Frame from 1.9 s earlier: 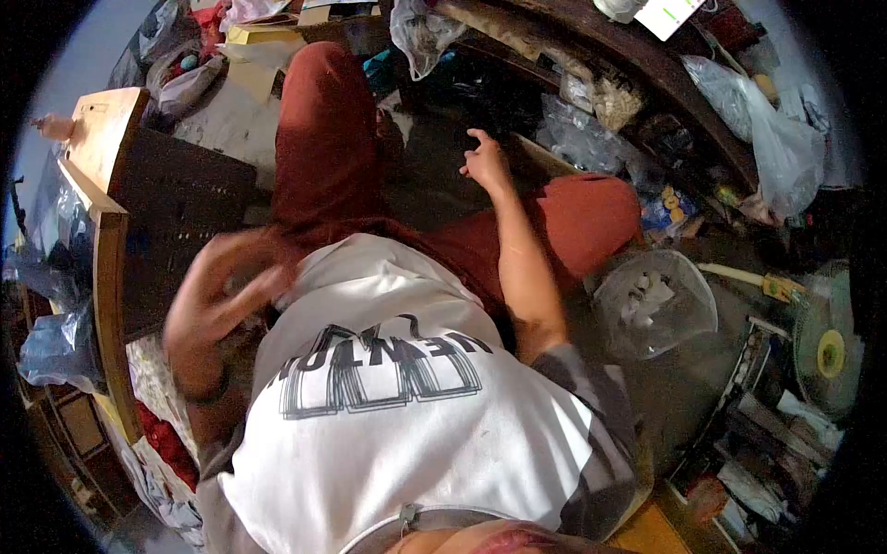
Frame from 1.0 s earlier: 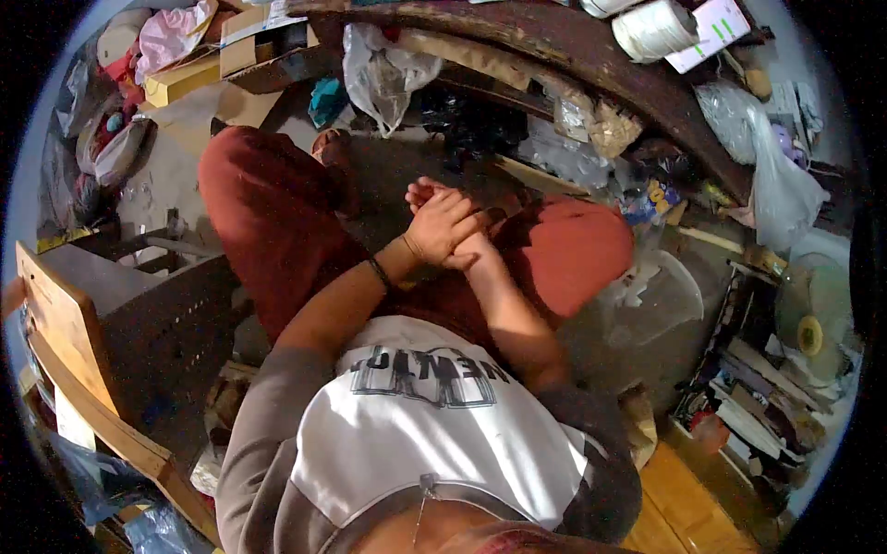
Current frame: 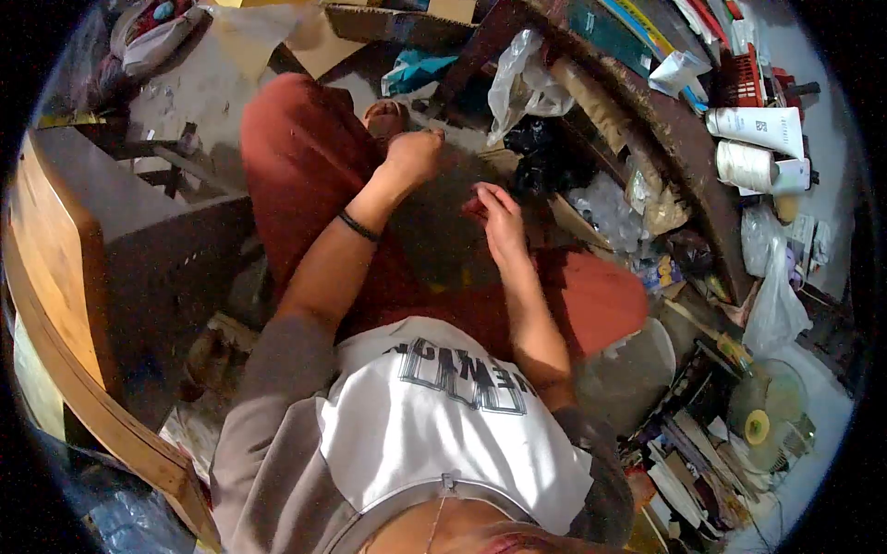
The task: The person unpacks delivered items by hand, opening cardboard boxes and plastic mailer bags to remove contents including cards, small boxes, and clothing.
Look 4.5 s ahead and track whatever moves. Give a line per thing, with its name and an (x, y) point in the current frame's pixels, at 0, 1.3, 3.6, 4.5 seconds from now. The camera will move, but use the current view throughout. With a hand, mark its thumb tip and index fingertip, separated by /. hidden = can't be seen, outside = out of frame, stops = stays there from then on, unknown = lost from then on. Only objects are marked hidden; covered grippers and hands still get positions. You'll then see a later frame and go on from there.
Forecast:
teal tissue pack: (419, 71) (419, 71) (419, 71) (468, 106)
left hand: (448, 162)/(432, 139) (418, 32)/(414, 49) unknown
right hand: (481, 189)/(475, 185) (460, 142)/(463, 136) unknown

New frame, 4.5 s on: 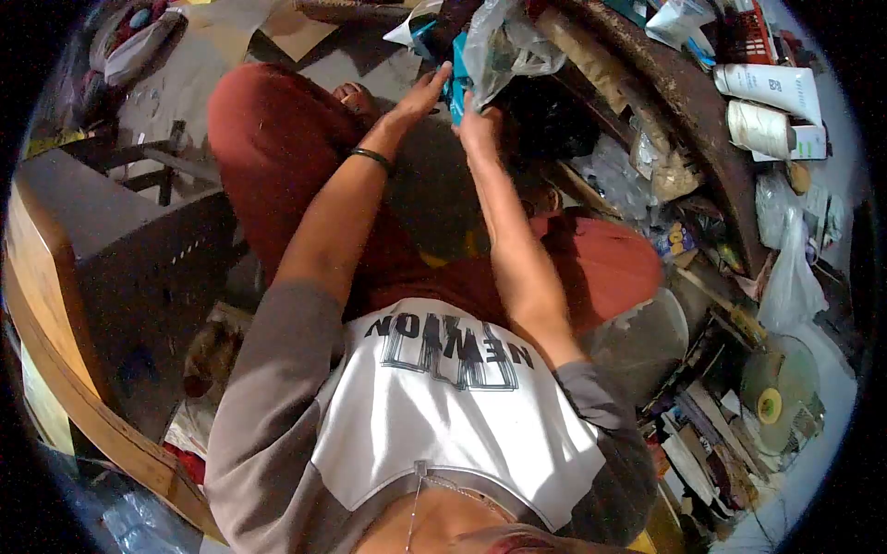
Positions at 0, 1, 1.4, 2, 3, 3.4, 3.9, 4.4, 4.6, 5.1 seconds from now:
teal tissue pack: (457, 76) (491, 108) (513, 98) (495, 85) stops
translucent white plastic carrier bag: (504, 47) (504, 47) (504, 47) (514, 60) (545, 200) (556, 218) (661, 327) (644, 311) (635, 309) hidden
left hand: (448, 69)/(439, 77) (463, 75)/(456, 84) (505, 98)/(504, 77) (500, 72)/(474, 43) (460, 144)/(468, 156) (505, 193)/(501, 164) (614, 357)/(631, 354) (565, 250)/(574, 240) (577, 169)/(589, 153) (579, 225)/(580, 217)
right hand: (461, 95)/(476, 102) (476, 139)/(483, 152) (525, 124)/(554, 106) (544, 84)/(539, 75) (636, 236)/(623, 219) (634, 248)/(637, 227) (655, 344)/(666, 341) (640, 311)/(648, 316) (643, 310)/(651, 315) (666, 235)/(651, 226)

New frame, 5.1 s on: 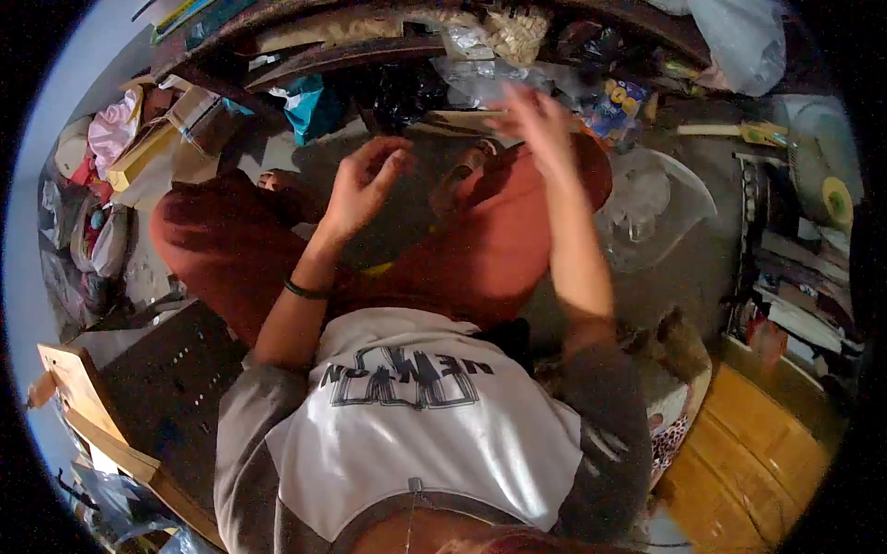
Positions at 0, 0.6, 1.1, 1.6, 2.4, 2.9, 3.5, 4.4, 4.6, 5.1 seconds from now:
glittery clear phone case: (468, 42) (470, 58) (479, 109) (440, 128) (447, 160) (457, 169) (655, 229) (645, 215) stops
blue card with magnetic stripe: hidden hidden (433, 49) (433, 49) (433, 49) (433, 49) (433, 49) (461, 136) (456, 150) (462, 173)
left hand: (399, 150)/(406, 142) (439, 41)/(442, 19) (420, 23)/(421, 18) (435, 136)/(441, 137) (389, 121)/(465, 117) (409, 133)/(467, 125) (396, 118)/(432, 125) (432, 155)/(434, 154) (429, 164)/(431, 158) (457, 189)/(459, 183)
right hand: (520, 84)/(513, 92) (467, 71)/(461, 74) (485, 144)/(478, 146) (465, 176)/(464, 167) (479, 197)/(484, 166) (498, 196)/(509, 171) (646, 252)/(645, 244) (471, 155)/(470, 145) (458, 165)/(460, 158) (494, 170)/(487, 157)

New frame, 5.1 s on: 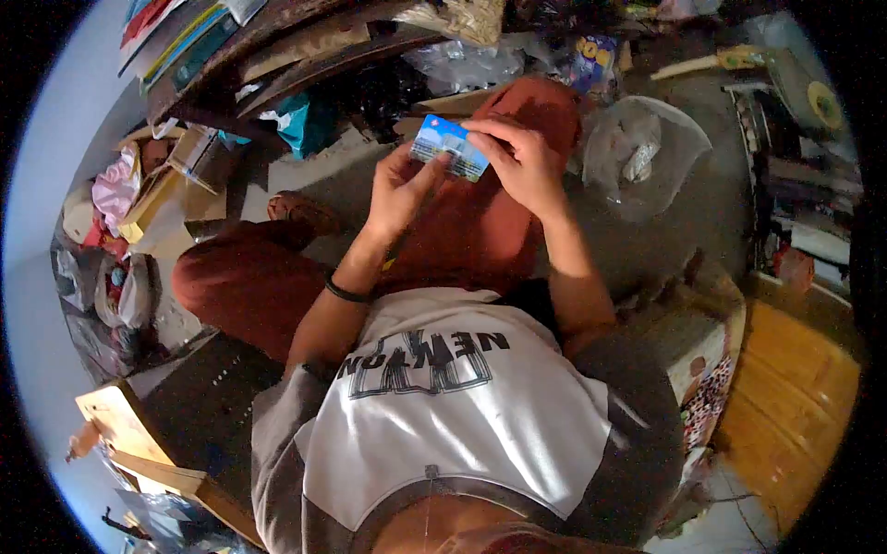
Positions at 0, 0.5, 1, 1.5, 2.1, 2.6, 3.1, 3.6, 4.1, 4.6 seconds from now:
blue card with magnetic stripe: (450, 147) (455, 145) (458, 145) (467, 155) (491, 165) (503, 167) (590, 139) (634, 141) (634, 141) hidden
left hand: (447, 160)/(448, 154) (447, 154)/(451, 156) (418, 146)/(443, 139) (440, 156)/(448, 129) (477, 194)/(464, 128) (484, 203)/(474, 132) (474, 177)/(474, 134) (435, 155)/(443, 139) (365, 146)/(378, 135) (340, 145)/(352, 137)
right hand: (475, 134)/(468, 124) (500, 146)/(493, 139) (510, 146)/(506, 138) (517, 156)/(510, 148) (518, 138)/(508, 126) (527, 146)/(518, 129) (597, 170)/(597, 161) (631, 144)/(634, 136) (448, 28)/outside outside

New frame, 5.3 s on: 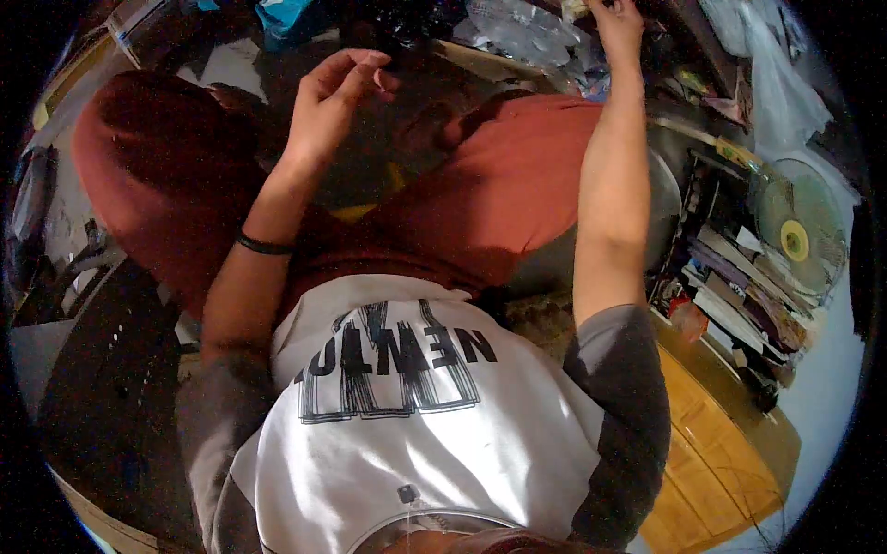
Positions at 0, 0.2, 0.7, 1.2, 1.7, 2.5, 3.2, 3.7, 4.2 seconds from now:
left hand: (373, 59)/(387, 61) (389, 65)/(398, 66) (551, 36)/(576, 8) outside outside (396, 3)/outside outside outside unknown
right hand: outside (616, 4)/outside (560, 24)/(570, 12) (561, 13)/(558, 7) outside outside outside outside unknown

